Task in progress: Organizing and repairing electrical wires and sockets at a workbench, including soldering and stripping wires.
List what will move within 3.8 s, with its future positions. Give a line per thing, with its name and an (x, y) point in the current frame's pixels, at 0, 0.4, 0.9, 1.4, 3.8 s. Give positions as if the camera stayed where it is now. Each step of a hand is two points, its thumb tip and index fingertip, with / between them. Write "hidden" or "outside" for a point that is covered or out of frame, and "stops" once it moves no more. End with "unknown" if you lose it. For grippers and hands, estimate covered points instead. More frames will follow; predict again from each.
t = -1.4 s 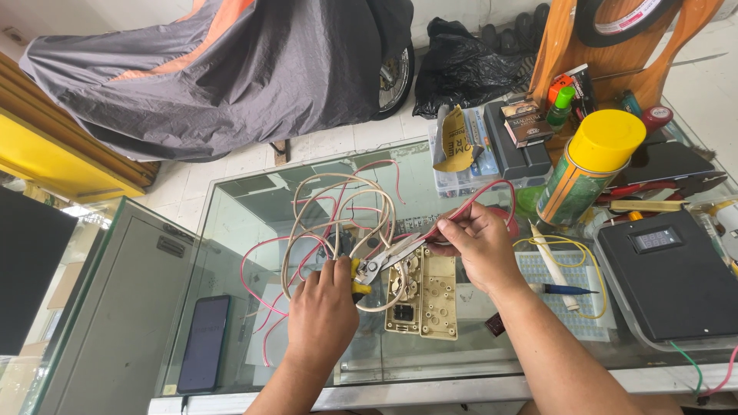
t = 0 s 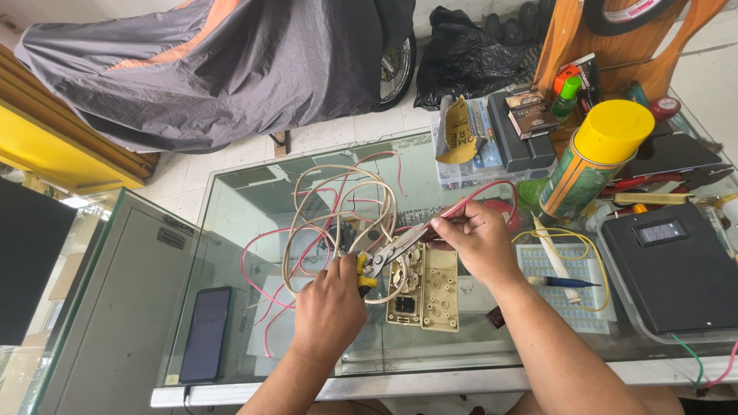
yellow-handled snips: (375, 263) (375, 266) (254, 242) (263, 235) (263, 235)
red-pink wire length: (474, 196) (472, 194) (450, 183) (455, 181) outside
left hand: (342, 287)/(348, 269) (358, 299)/(352, 279) (270, 252)/(236, 257) (282, 226)/(242, 222) (340, 311)/(364, 300)
right hand: (435, 222)/(439, 225) (435, 220)/(437, 224) (431, 221)/(440, 200) (431, 220)/(435, 209) outside

